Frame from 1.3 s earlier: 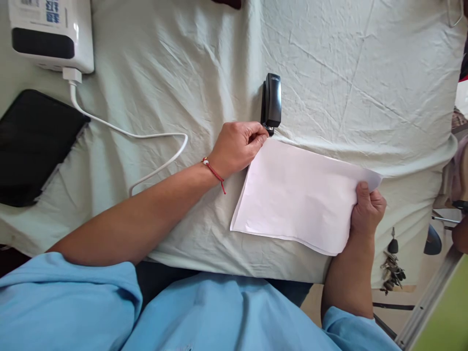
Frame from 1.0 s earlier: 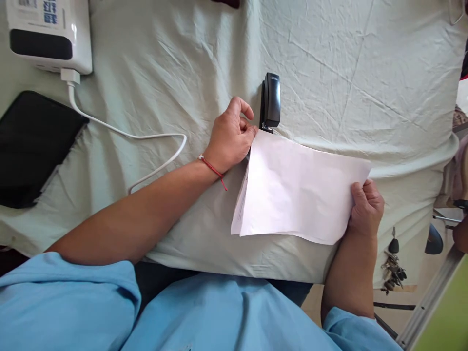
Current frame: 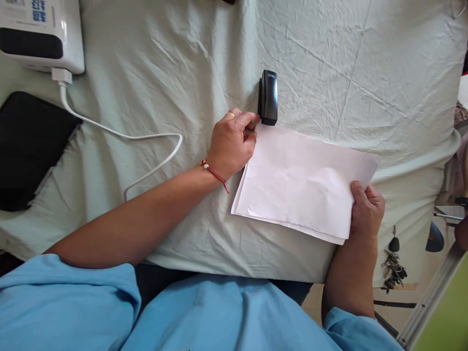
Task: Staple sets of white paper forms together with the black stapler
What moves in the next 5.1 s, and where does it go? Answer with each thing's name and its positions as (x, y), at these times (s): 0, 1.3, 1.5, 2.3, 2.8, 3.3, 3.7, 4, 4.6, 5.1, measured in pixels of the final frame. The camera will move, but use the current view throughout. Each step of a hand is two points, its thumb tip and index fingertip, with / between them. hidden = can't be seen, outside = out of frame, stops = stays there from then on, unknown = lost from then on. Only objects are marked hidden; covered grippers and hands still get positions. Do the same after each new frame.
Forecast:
stack of white paper forms: (301, 183) (311, 187) (318, 179) (312, 174) (309, 165) (315, 161) (316, 168) (319, 168) (317, 165) (317, 160)
left hand: (252, 134)/(261, 125) (271, 143)/(262, 120) (277, 149)/(255, 157) (267, 152)/(249, 153) (279, 135)/(243, 144) (268, 160)/(266, 151) (268, 154)/(265, 151) (279, 149)/(259, 151) (266, 147)/(257, 152) (268, 151)/(262, 152)
right hand: (352, 179)/(350, 182) (366, 186)/(364, 187) (373, 185)/(369, 187) (368, 185)/(364, 185) (349, 185)/(355, 184) (359, 180)/(362, 182) (360, 181)/(362, 183) unknown

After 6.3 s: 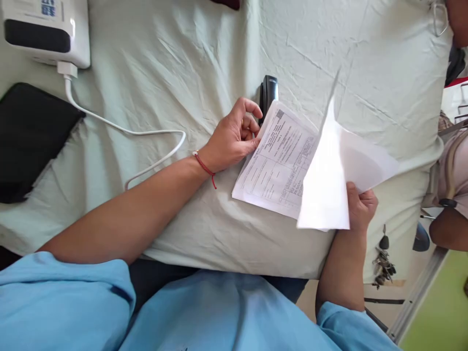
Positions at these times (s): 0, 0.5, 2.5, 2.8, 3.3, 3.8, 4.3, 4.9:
stack of white paper forms: (310, 164) (303, 164) (331, 145) (319, 169) (334, 116) (335, 128) (296, 183) (296, 177)
left hand: (277, 147)/(262, 129) (274, 118)/(248, 146) unknown

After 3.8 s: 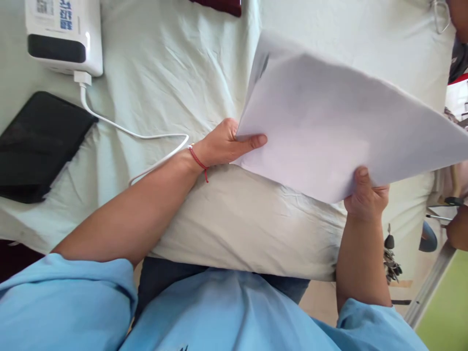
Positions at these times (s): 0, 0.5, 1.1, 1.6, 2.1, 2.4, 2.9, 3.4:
stack of white paper forms: (336, 127) (299, 182) (298, 176) (294, 180) (298, 176) stops
right hand: (357, 167)/(358, 164) (328, 191)/(331, 195) (342, 175)/(338, 182) (337, 176)/(340, 188) (343, 174)/(344, 186) (344, 174)/(344, 185) (343, 176)/(341, 179) (341, 176)/(339, 180)

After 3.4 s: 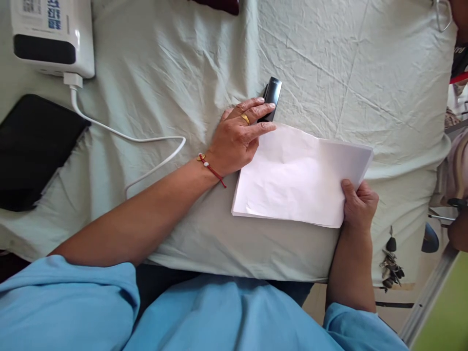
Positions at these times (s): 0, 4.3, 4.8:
stack of white paper forms: (300, 176) (321, 167) (319, 161)
left hand: (264, 139)/(278, 130) (254, 146)/(254, 152) (264, 142)/(265, 137)

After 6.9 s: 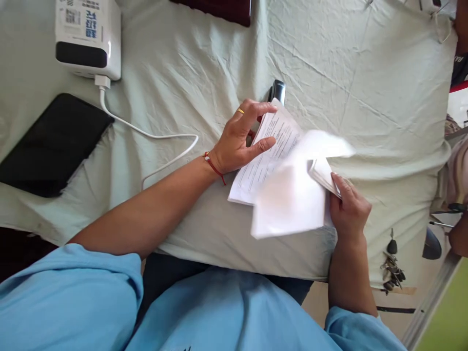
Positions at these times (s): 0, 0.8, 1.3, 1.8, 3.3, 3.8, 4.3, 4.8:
stack of white paper forms: (294, 174) (287, 189) (307, 186) (330, 172) (333, 178) (342, 148) (318, 167) (309, 179)
left hand: (278, 143)/(277, 116) (266, 147)/(274, 134) (267, 138)/(268, 113) (285, 147)/(278, 152) (283, 159)/(277, 154) unknown
right hand: (331, 188)/(326, 176) (335, 199)/(336, 201) (365, 202)/(354, 207) (392, 207)/(376, 209) (335, 189)/(350, 186) (335, 185)/(349, 181) (342, 192)/(348, 197) (352, 183)/(349, 192)

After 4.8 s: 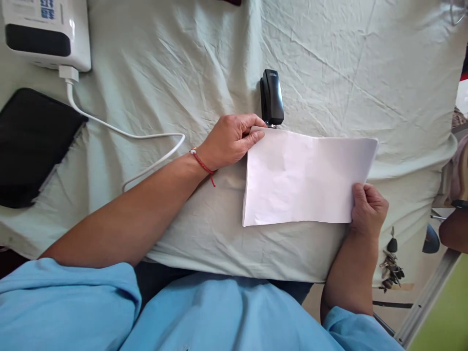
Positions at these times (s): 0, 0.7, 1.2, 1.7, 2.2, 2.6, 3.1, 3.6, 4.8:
stack of white paper forms: (309, 178) (308, 176) (311, 175) (312, 173) (312, 174) (314, 187) (319, 175) (317, 170) (317, 159)
left hand: (264, 137)/(263, 138) (257, 129)/(262, 106) (256, 137)/(282, 111) (260, 129)/(278, 112) (259, 132)/(278, 115) (265, 139)/(267, 110) (273, 145)/(251, 148) (274, 139)/(256, 140) (271, 135)/(247, 141)
right hand: (354, 182)/(351, 190) (352, 180)/(352, 188) (354, 180)/(354, 188) (357, 179)/(357, 188) (359, 180)/(356, 188) (363, 190)/(362, 190) (369, 187)/(364, 188) (360, 186)/(359, 188) (356, 179)/(355, 180)

